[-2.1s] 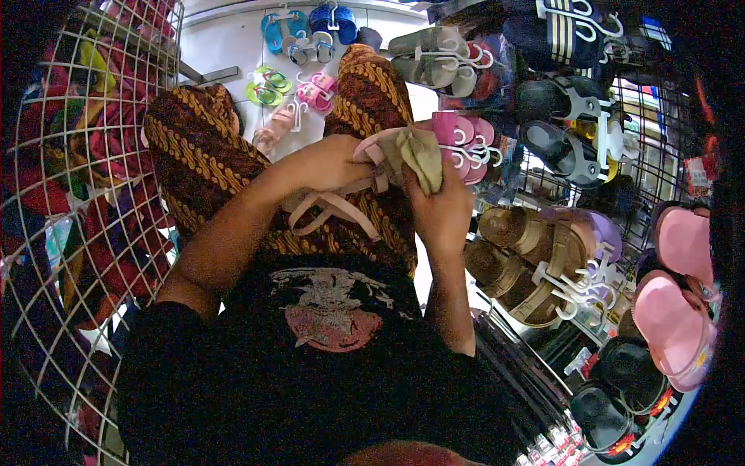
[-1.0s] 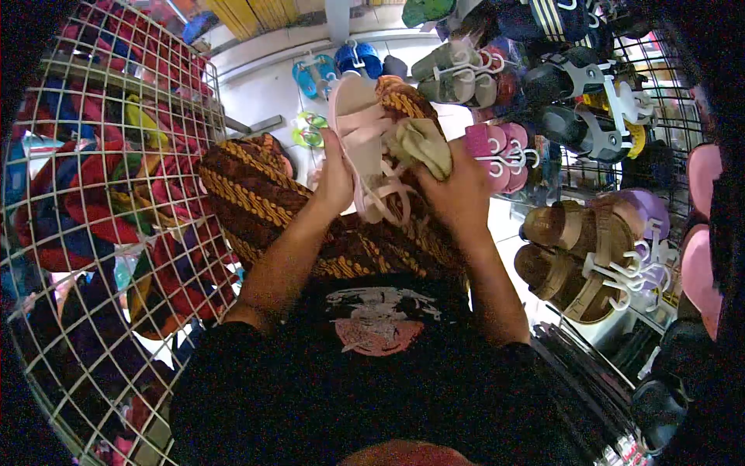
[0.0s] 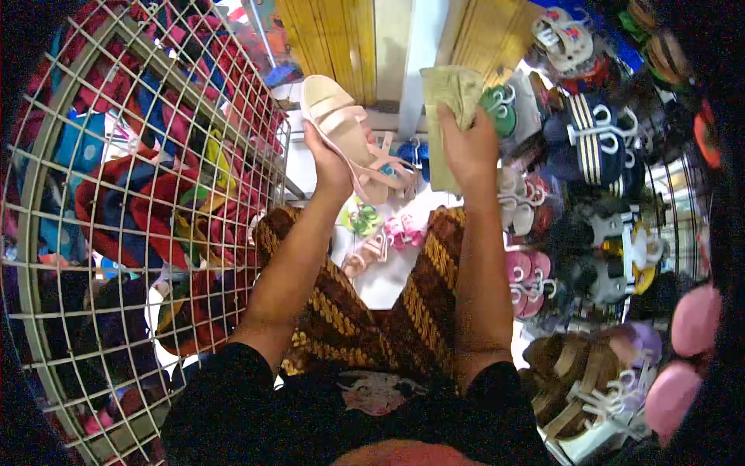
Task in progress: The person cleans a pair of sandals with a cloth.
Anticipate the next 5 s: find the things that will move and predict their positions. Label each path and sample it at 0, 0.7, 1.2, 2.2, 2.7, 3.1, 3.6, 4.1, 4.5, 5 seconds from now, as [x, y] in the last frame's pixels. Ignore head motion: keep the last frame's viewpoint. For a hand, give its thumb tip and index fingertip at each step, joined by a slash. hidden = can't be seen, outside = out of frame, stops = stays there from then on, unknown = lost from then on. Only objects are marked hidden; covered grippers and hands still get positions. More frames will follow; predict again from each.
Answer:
pale pink strappy sandal: [348, 140] [359, 135] [364, 135] [373, 150] [372, 142] [373, 147] [376, 151] [384, 152] [385, 153] [382, 147]
olive green cloth: [449, 111] [380, 143] [390, 138] [411, 133] [394, 151] [396, 138] [395, 146] [399, 134] [398, 133] [406, 139]
left hand: [300, 123]/[347, 109] [335, 117]/[369, 118] [343, 114]/[370, 120] [376, 126]/[384, 138] [375, 120]/[386, 128] [374, 127]/[386, 131] [376, 129]/[378, 134] [394, 148]/[379, 133] [390, 157]/[380, 145] [390, 150]/[380, 138]
right hand: [445, 107]/[460, 103] [377, 145]/[387, 144] [384, 141]/[390, 141] [399, 134]/[405, 134] [388, 151]/[390, 150] [389, 139]/[393, 142] [393, 147]/[397, 149] [396, 135]/[406, 135] [393, 136]/[408, 141] [399, 142]/[414, 149]

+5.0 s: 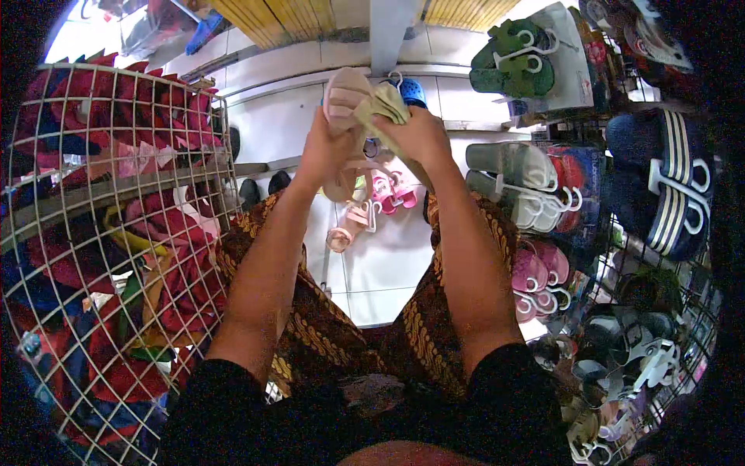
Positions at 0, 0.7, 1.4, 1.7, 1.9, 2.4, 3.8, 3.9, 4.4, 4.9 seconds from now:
pale pink strappy sandal: [347, 128] [342, 118] [331, 116] [336, 116] [331, 112] [323, 117] [331, 120] stops
olive green cloth: [384, 111] [405, 103] [470, 106] [405, 140] [383, 146] [361, 148] [352, 130] [353, 127] [349, 129] [345, 125]
left hand: [359, 133]/[343, 112] [354, 112]/[342, 92] [287, 98]/[325, 83] [311, 103]/[326, 84] [317, 115]/[330, 83] [290, 107]/[323, 84] [281, 103]/[325, 83] [286, 102]/[332, 84] [282, 101]/[334, 84] [303, 95]/[341, 86]
right hand: [373, 122]/[398, 121] [396, 106]/[414, 106] [498, 77]/[466, 70] [405, 107]/[388, 115] [364, 129]/[360, 145] [341, 136]/[344, 135] [347, 148]/[350, 119] [347, 145]/[350, 116] [345, 144]/[344, 113] [339, 138]/[349, 109]

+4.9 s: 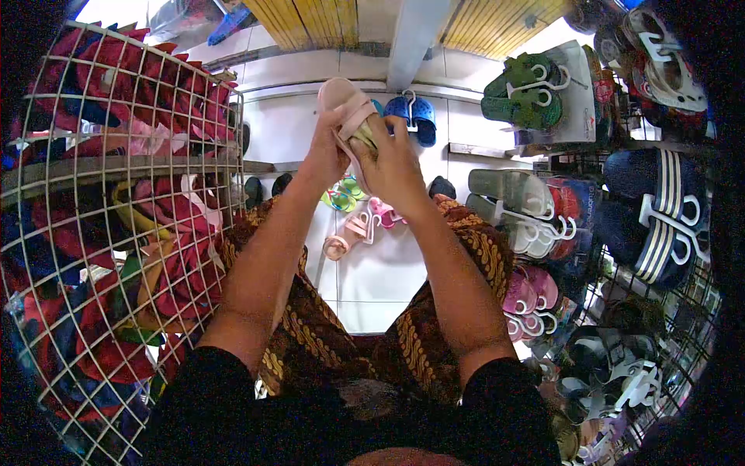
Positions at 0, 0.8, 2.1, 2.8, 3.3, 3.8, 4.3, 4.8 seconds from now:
pale pink strappy sandal: [353, 126] [320, 128] [344, 139] [345, 141] [356, 154] [363, 166] [362, 173] [328, 206]
olive green cloth: [363, 136] [381, 112] [387, 124] [393, 112] [384, 120] [387, 118] [382, 126] [443, 197]
left hand: [329, 103]/[363, 99] [301, 95]/[317, 92] [313, 91]/[348, 104] [310, 91]/[354, 102] [329, 95]/[368, 112] [350, 107]/[387, 129] [353, 109]/[388, 131] [279, 140]/[333, 150]
right hand: [356, 148]/[369, 122] [366, 136]/[391, 98] [375, 142]/[393, 117] [380, 127]/[403, 101] [379, 137]/[398, 112] [395, 132]/[406, 106] [391, 133]/[401, 115] [463, 156]/[450, 158]

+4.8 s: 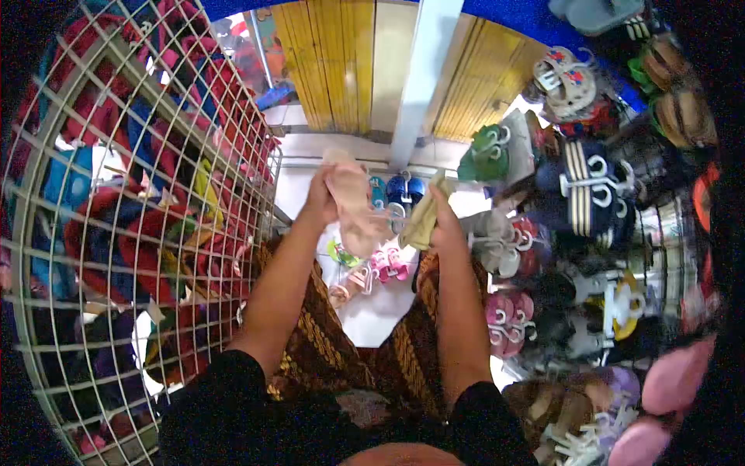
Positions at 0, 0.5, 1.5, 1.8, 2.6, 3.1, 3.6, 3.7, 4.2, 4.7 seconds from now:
pale pink strappy sandal: [353, 203] [379, 240] [418, 341] [417, 343] [427, 341] [429, 343] [438, 338] [439, 337] [438, 338] [438, 331]
olive green cloth: [425, 214] [429, 344] [418, 380] [413, 374] [465, 393] [458, 377] [447, 366] [451, 358] [438, 357] [447, 346]
left hand: [331, 158]/[360, 169] [324, 185]/[377, 191] [412, 302]/[441, 306] [411, 304]/[440, 307] [439, 324]/[443, 295] [422, 358]/[442, 332] [438, 336]/[453, 313] [437, 334]/[451, 308] [438, 333]/[450, 309] [439, 338]/[443, 312]
right hand: [435, 185]/[428, 189] [461, 326]/[428, 323] [415, 404]/[420, 380] [409, 398]/[414, 377] [488, 380]/[471, 371] [481, 374]/[482, 337] [441, 389]/[451, 365] [444, 379]/[454, 356] [439, 382]/[444, 357] [439, 368]/[449, 344]

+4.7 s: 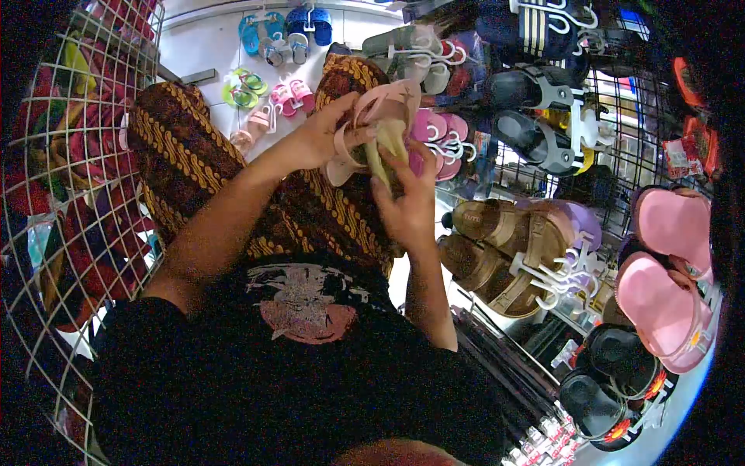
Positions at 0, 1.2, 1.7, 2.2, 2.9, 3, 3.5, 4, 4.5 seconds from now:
olive green cloth: [387, 149] [380, 139] [381, 153] [383, 156] [381, 138] [391, 142] [392, 175] [425, 158] [398, 151]
left hand: [377, 135]/[375, 106] [371, 142]/[374, 98] [370, 133]/[373, 102] [362, 135]/[368, 93] [358, 148]/[375, 112] [358, 140]/[368, 110] [342, 193]/[364, 154] [352, 153]/[351, 127] [360, 145]/[355, 120]
right hand: [380, 180]/[389, 147] [371, 159]/[383, 141] [385, 175]/[393, 159] [381, 181]/[389, 161] [382, 161]/[393, 144] [393, 165]/[401, 148] [394, 174]/[398, 158] [407, 170]/[436, 152] [394, 167]/[419, 144]

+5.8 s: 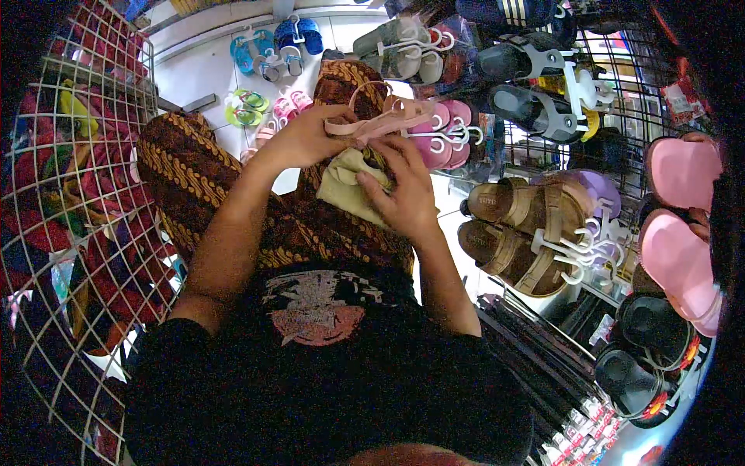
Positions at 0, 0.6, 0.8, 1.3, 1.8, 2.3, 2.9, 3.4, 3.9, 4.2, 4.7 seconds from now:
pale pink strappy sandal: [382, 121] [379, 118] [378, 120] [384, 121] [387, 121] [375, 120] [357, 103] [357, 98] [354, 98] [355, 93] [343, 70]
olive green cloth: [354, 185] [429, 167] [418, 150] [436, 139] [447, 137] [414, 137] [406, 105] [402, 100] [388, 104] [378, 102] [405, 68]
left hand: [360, 145]/[354, 126] [357, 142]/[353, 125] [358, 141]/[353, 125] [360, 147]/[353, 128] [356, 150]/[353, 126] [357, 141]/[351, 128] [329, 97]/[346, 105] [324, 91]/[341, 98] [322, 89]/[341, 97] [319, 89]/[347, 98] [298, 79]/[324, 79]
right hand: [366, 174]/[377, 144] [446, 139]/[439, 131] [419, 139]/[436, 130] [416, 138]/[441, 127] [436, 133]/[459, 132] [405, 143]/[433, 131] [390, 113]/[421, 107] [383, 112]/[412, 97] [379, 114]/[413, 88] [376, 124]/[398, 85] [373, 87]/[405, 53]

